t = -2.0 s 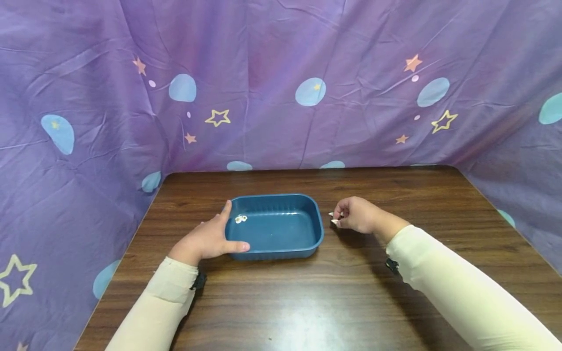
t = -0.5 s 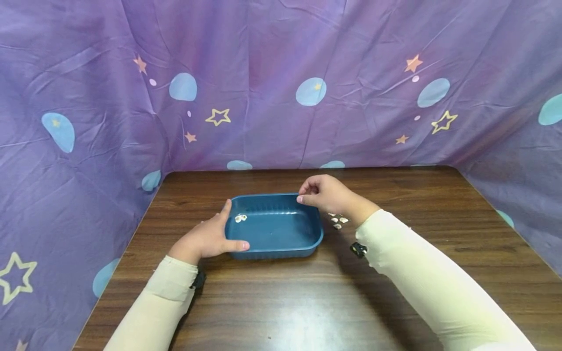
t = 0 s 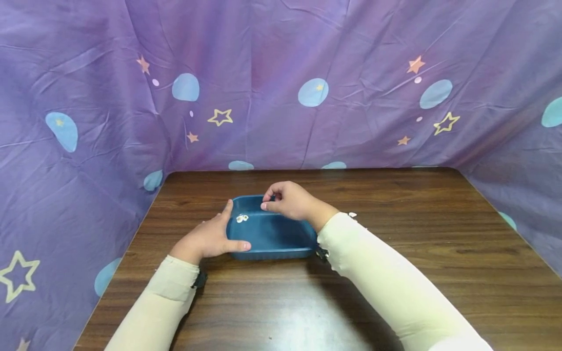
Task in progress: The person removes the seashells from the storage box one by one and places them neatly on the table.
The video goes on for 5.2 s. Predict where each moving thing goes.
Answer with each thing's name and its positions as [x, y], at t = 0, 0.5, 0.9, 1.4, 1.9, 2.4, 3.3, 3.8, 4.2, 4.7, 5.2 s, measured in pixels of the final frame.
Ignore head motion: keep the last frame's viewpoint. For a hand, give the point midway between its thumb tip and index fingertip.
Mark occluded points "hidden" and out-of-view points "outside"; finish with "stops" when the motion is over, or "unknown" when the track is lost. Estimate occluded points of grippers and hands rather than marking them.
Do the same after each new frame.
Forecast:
small white seashell: [246, 217] [246, 217] [245, 217] [245, 217] [247, 220] [252, 226] [252, 229] [252, 229] [252, 229] [249, 220] [283, 199]
right hand: [272, 205] [256, 210] [250, 214] [253, 217] [256, 221] [261, 226] [263, 228] [261, 229] [262, 229] [259, 221] [291, 201]

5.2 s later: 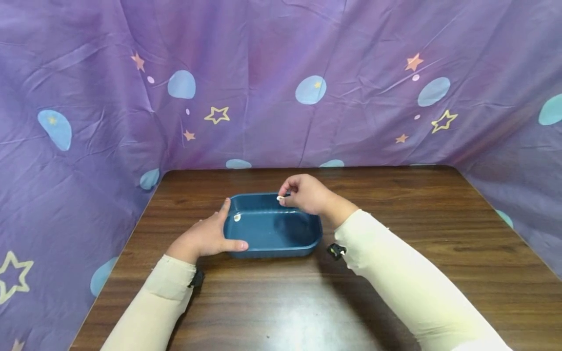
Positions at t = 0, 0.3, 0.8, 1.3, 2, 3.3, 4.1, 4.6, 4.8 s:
small white seashell: [280, 198] [312, 195] [340, 214] [345, 225] stops
right hand: [288, 200] [319, 196] [347, 213] [351, 226] [350, 222] [258, 211] [244, 216] stops

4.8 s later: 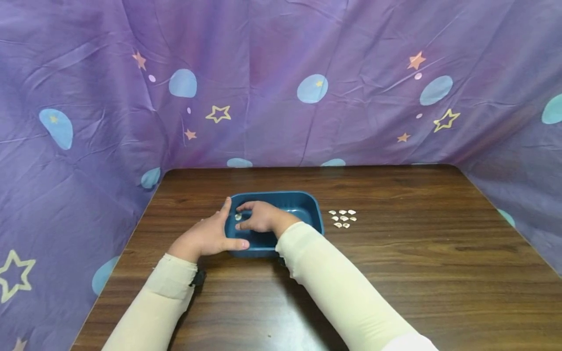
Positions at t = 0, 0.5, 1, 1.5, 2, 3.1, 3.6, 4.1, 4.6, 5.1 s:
small white seashell: [238, 217] [240, 220] [247, 227] [247, 228] [247, 227] [248, 227] [248, 227] [245, 219] [259, 203] [299, 195]
right hand: [246, 217] [249, 222] [256, 226] [256, 226] [258, 226] [259, 227] [260, 226] [256, 221] [269, 204] [308, 197]

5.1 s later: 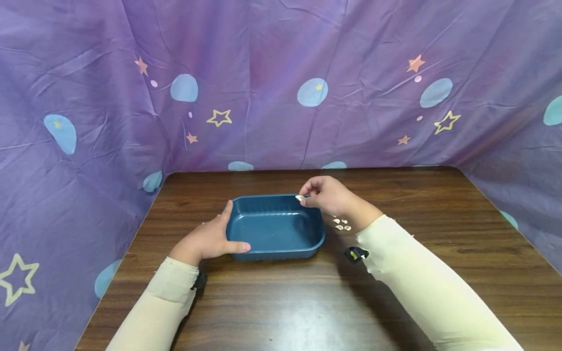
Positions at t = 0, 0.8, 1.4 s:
small white seashell: [300, 198] [357, 221] [357, 228]
right hand: [309, 200] [363, 221] [364, 227]

